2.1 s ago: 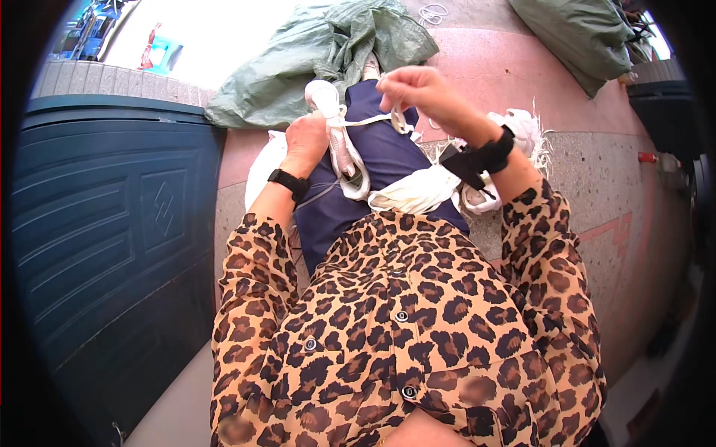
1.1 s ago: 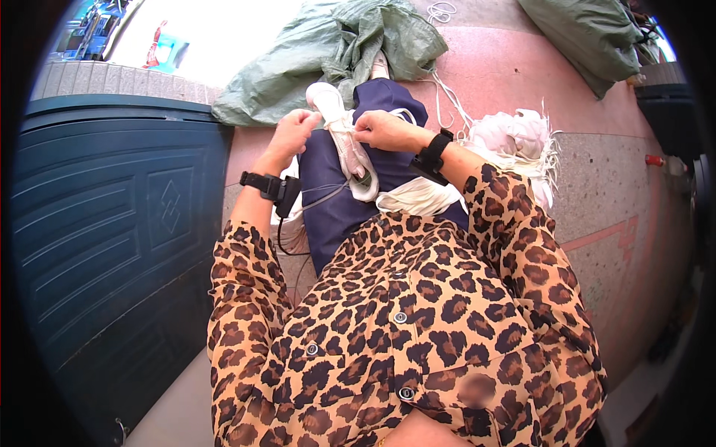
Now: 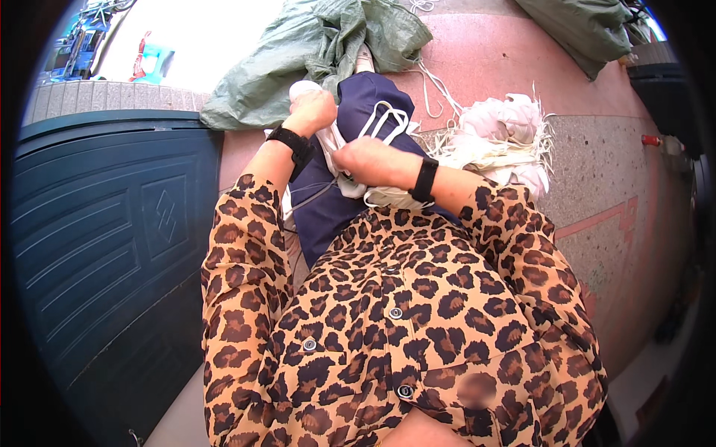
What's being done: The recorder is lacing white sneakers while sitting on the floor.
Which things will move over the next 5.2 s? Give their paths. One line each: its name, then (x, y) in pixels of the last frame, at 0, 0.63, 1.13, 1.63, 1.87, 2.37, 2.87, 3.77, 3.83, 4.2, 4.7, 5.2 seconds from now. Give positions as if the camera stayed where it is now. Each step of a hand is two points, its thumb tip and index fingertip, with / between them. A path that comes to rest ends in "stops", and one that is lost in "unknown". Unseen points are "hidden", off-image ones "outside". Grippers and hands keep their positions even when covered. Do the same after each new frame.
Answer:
white sneaker: (331, 139) (312, 151) (292, 149) (292, 149) (292, 149) (292, 149) (323, 123) (321, 119) (322, 119) (324, 122) (320, 122) (313, 118)
flat white shoelace: (375, 121) (317, 97) (313, 107) (311, 113) (314, 114) (335, 102) (336, 100) (339, 96) (339, 96) (339, 94) (360, 89) (341, 94)
left hand: (335, 108)/(320, 109) (323, 91)/(329, 91) (311, 134)/(313, 139) (164, 128)/(169, 132) (126, 236)/(130, 236) (300, 129)/(304, 132) (321, 120)/(325, 122) (334, 117)/(325, 114) (329, 118)/(323, 112) (327, 117)/(327, 106) (332, 117)/(329, 106) (335, 114)/(331, 102)
right hand: (348, 168)/(348, 163) outside unknown

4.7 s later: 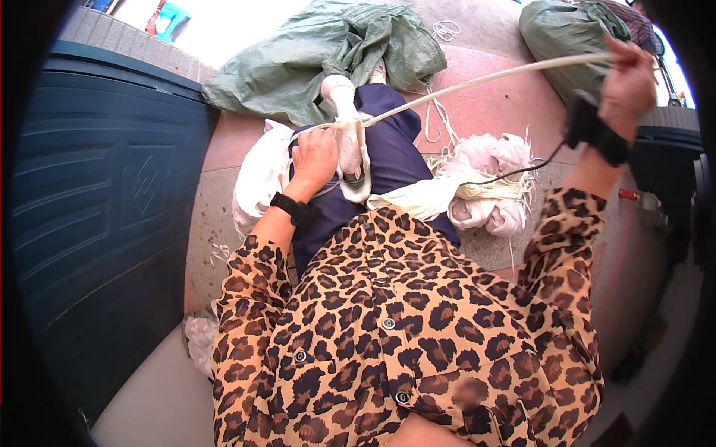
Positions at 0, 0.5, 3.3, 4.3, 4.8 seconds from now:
flat white shoelace: (375, 120) (349, 122) (408, 135) (403, 109) (354, 103)
left hand: (334, 143)/(333, 131) (338, 141)/(336, 128) (352, 92)/(343, 95) (353, 114)/(356, 111) (347, 104)/(348, 105)
right hand: (634, 54)/(634, 56) (355, 137)/(355, 134) unknown

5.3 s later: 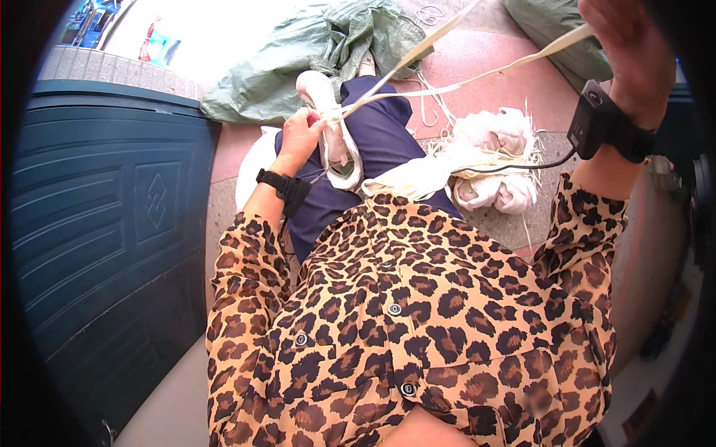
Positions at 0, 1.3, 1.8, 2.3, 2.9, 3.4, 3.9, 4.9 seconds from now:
flat white shoelace: (347, 111) (351, 110) (349, 105) (335, 116) (335, 121) (330, 125) (335, 118) (350, 116)
left hand: (323, 122)/(317, 122) (315, 104)/(311, 106) (320, 114)/(312, 122) (192, 104)/(191, 125) (297, 131)/(301, 135) (317, 137)/(314, 145) (328, 130)/(323, 137) (337, 118)/(336, 113)

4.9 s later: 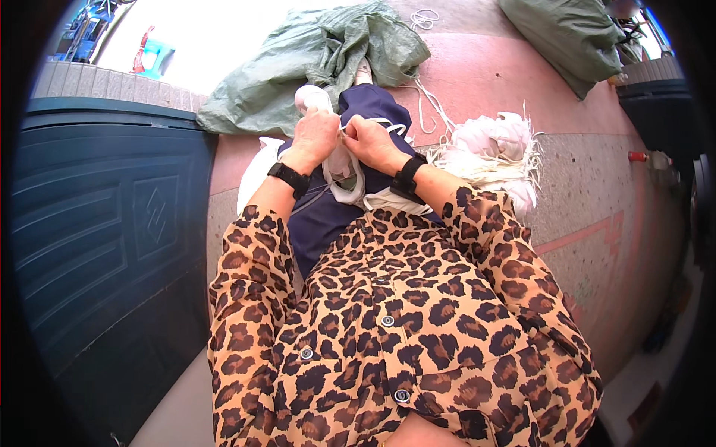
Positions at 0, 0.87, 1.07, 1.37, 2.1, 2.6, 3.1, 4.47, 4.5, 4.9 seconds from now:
flat white shoelace: (345, 129) (372, 114) (373, 122) (347, 126) (337, 132) (360, 134) (354, 128) stops
left hand: (332, 131)/(331, 126) (359, 125)/(354, 121) (345, 112)/(343, 110) (313, 138)/(313, 117) (311, 129)/(306, 116) (326, 135)/(326, 122) (332, 142)/(332, 146) (322, 144)/(323, 147) stops

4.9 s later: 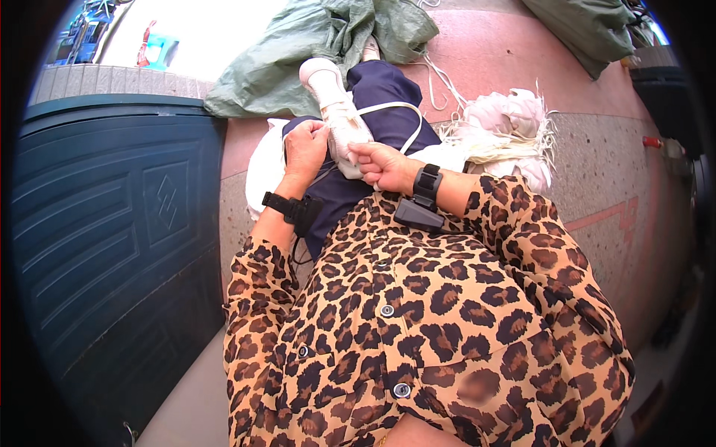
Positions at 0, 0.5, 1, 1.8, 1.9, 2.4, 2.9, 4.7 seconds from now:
flat white shoelace: (356, 112) (357, 113) (356, 112) (335, 113) (336, 109) (333, 111) (341, 105) (338, 115)
left hand: (327, 128)/(324, 127) (338, 130)/(339, 129) (337, 125)/(328, 114) (322, 92)/(326, 102) (256, 40)/(271, 44) (131, 52)/(149, 36) (258, 103)/(249, 90) (296, 137)/(296, 127)
right hand: (351, 144)/(356, 153) (349, 148)/(355, 153) (346, 154)/(359, 161) (330, 82)/(332, 92) (357, 89)/(356, 79) (354, 119)/(353, 123) (351, 115)/(354, 120) (351, 101)/(343, 94)

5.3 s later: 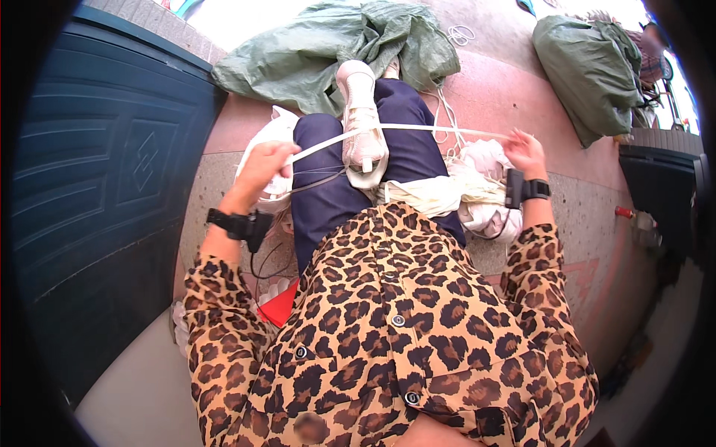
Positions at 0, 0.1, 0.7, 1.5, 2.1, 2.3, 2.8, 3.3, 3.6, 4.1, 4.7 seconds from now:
flat white shoelace: (365, 129) (367, 126) (362, 126) (369, 126) (371, 124) (370, 124) (364, 124) (360, 123) (360, 123) (361, 122) (379, 126)
left hand: (292, 154)/(295, 158) (269, 166)/(271, 166) (122, 107)/(135, 97) (342, 139)/(339, 140) (346, 137)/(341, 138) (354, 144)/(344, 139) (343, 145)/(339, 142) (342, 143)/(340, 136) stops
right hand: (517, 132)/(515, 130) (539, 156)/(537, 156) (415, 128)/(409, 118) (487, 120)/(479, 116) (385, 166)/(382, 164) (376, 171)/(375, 169) (390, 147)/(388, 147) (385, 136)/(385, 134) (382, 143)/(383, 139) (381, 138)/(380, 136) (422, 77)/(419, 89)

